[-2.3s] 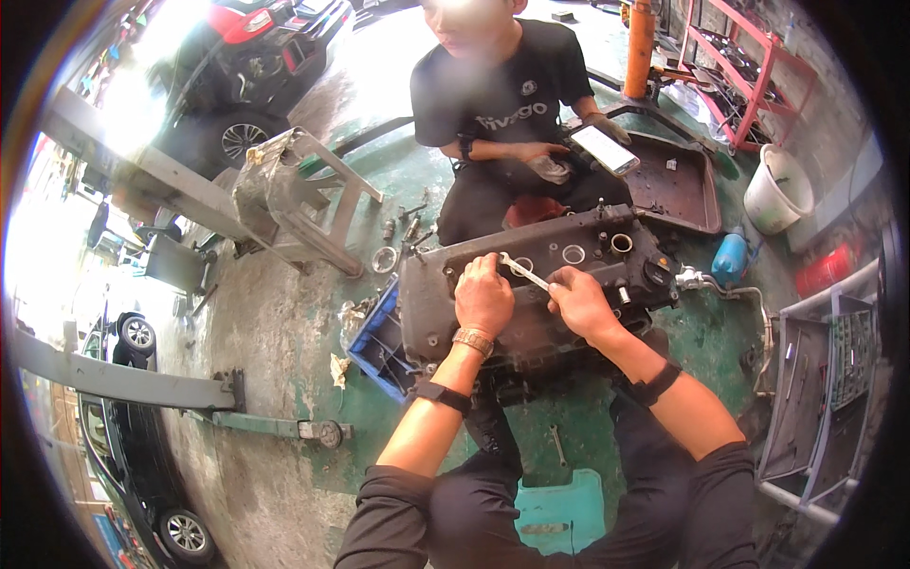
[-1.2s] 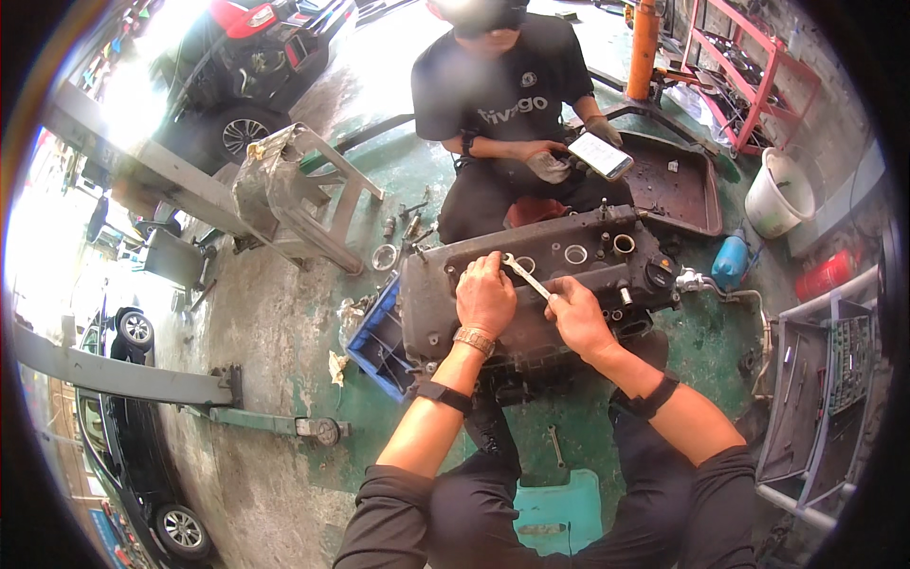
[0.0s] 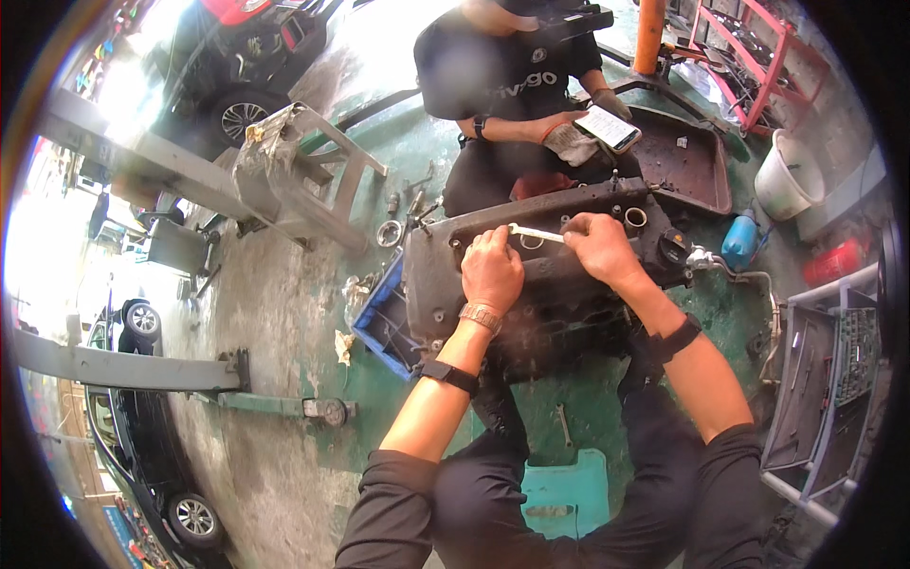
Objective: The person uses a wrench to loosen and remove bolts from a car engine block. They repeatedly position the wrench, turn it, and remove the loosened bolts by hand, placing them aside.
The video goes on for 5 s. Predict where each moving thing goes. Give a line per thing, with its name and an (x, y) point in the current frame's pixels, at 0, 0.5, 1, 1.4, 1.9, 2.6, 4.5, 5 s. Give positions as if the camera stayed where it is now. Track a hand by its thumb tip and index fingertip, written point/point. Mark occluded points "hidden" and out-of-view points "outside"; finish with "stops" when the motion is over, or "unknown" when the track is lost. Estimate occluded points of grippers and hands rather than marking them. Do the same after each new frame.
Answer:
silver combination wrench: (549, 236) (556, 214) (539, 204) (587, 196) (672, 224) (661, 233) (645, 236) (659, 211)
right hand: (568, 233)/(570, 228) (579, 195)/(581, 189) (552, 180)/(548, 181) (619, 174)/(610, 177) (705, 223)/(699, 221) (686, 244)/(681, 240) (661, 234)/(664, 229) (687, 188)/(693, 187)

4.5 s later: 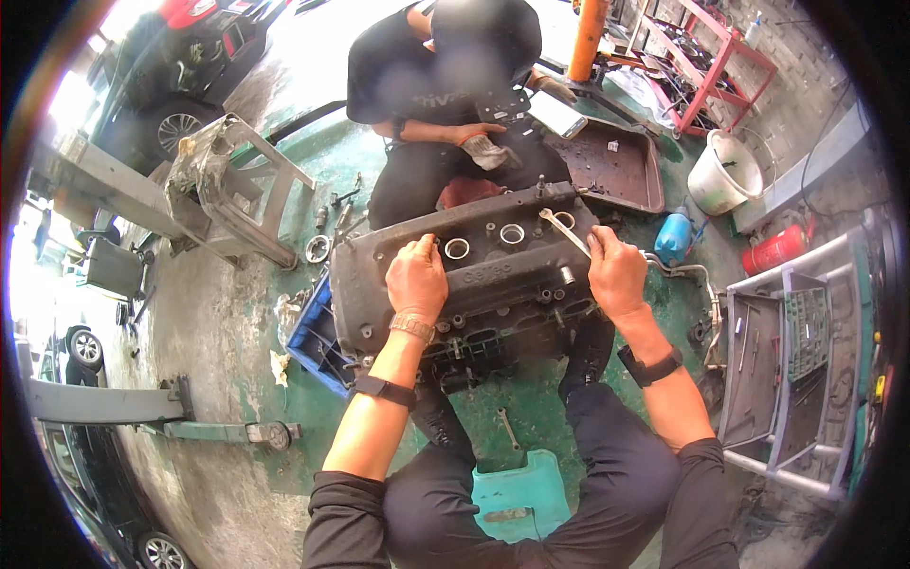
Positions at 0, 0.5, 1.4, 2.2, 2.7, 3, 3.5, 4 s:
silver combination wrench: (574, 239) (589, 213) (570, 183) (590, 236) (583, 236) (583, 232) (584, 228) (582, 194)
right hand: (591, 236)/(594, 231) (617, 189)/(624, 188) (584, 146)/(586, 159) (619, 244)/(612, 238) (612, 247)/(606, 242) (609, 243)/(608, 238) (609, 226)/(616, 229) (604, 163)/(607, 173)

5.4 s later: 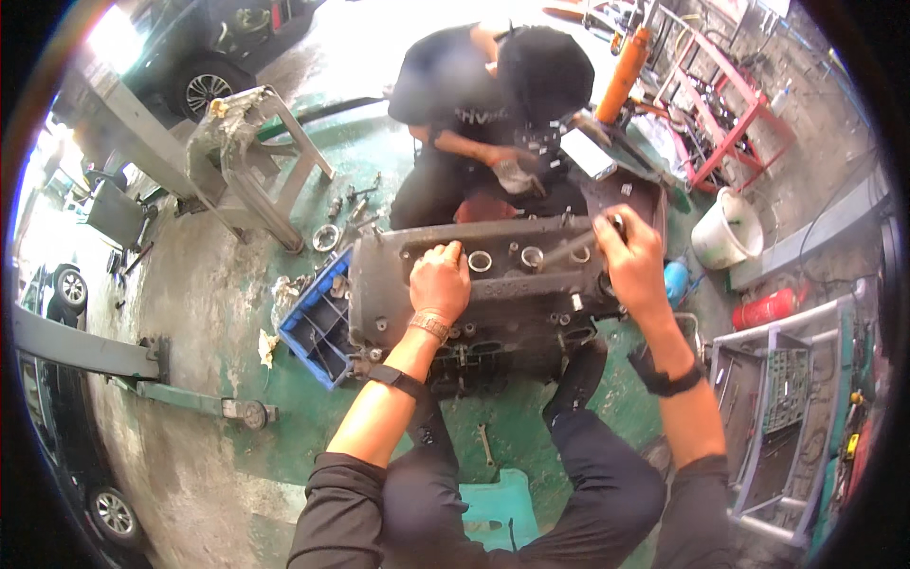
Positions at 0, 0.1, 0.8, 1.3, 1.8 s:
silver combination wrench: (574, 245) (586, 257) (432, 218) (394, 252) (346, 262)
left hand: (462, 257)/(455, 245) (468, 261)/(456, 244) (383, 180)/(440, 193) (373, 209)/(417, 231) (329, 217)/(363, 229)
right hand: (597, 224)/(599, 226) (612, 234)/(611, 237) (512, 250)/(491, 227) (509, 237)/(514, 237) (467, 240)/(486, 238)

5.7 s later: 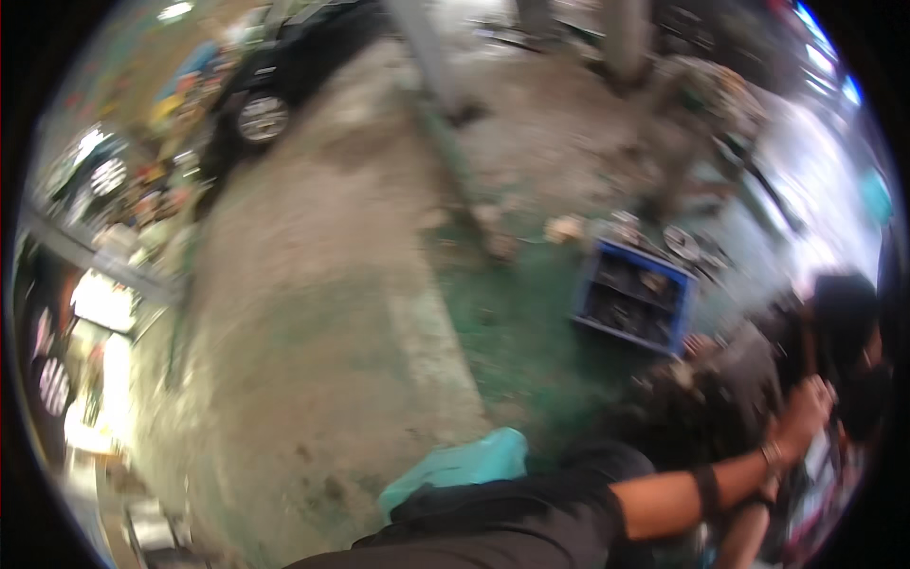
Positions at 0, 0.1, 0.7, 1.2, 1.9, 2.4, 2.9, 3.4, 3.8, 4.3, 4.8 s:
left hand: (825, 374)/(818, 383) (829, 394)/(819, 408) (810, 329)/(812, 347) (803, 315)/(805, 338) stops
right hand: (790, 409)/(794, 409) (782, 413)/(786, 410) (765, 411)/(771, 415) (764, 409)/(770, 412) (768, 411)/(770, 412) (767, 410)/(769, 409) (763, 406)/(767, 412) (763, 408)/(768, 410) (764, 410)/(766, 410) (758, 370)/(761, 375) (757, 369)/(759, 374)

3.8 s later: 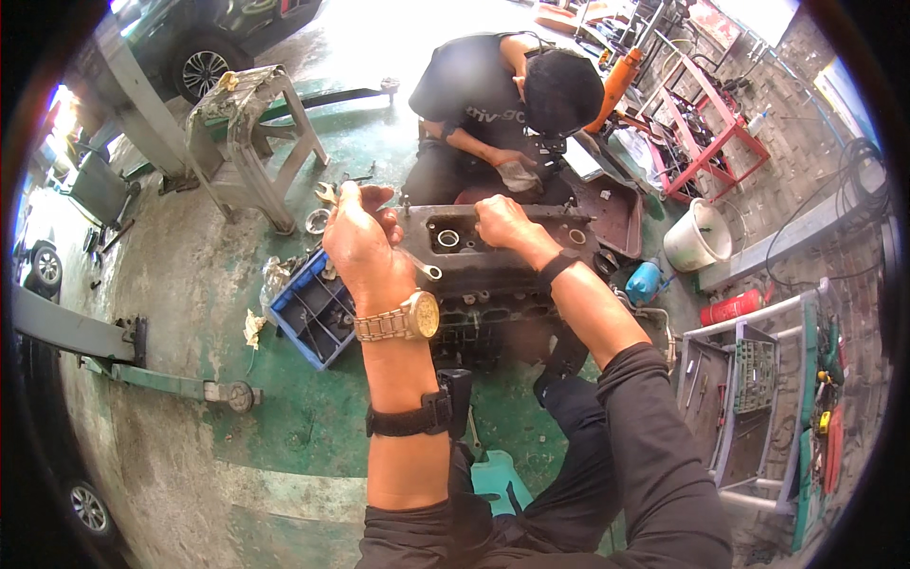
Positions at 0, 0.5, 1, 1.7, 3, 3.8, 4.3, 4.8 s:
right hand: (480, 223)/(483, 219) (429, 223)/(439, 218) (427, 223)/(437, 221) (433, 227)/(441, 220) (432, 225)/(439, 222) (434, 227)/(443, 221) (436, 227)/(440, 223) (429, 224)/(441, 219)

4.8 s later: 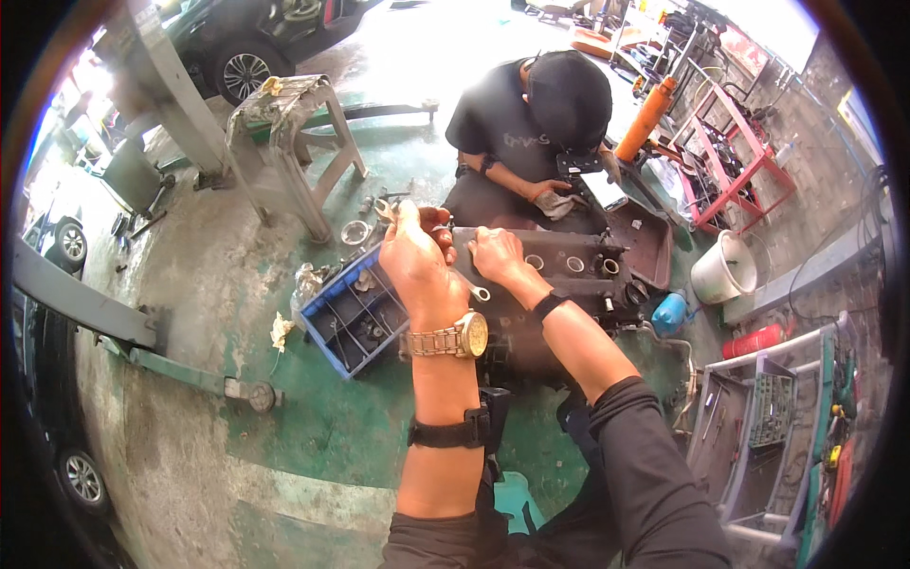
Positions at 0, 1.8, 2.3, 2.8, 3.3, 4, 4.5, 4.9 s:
right hand: (468, 246)/(480, 241) (476, 249)/(475, 242) (518, 215)/(525, 214) (513, 247)/(526, 243) stops

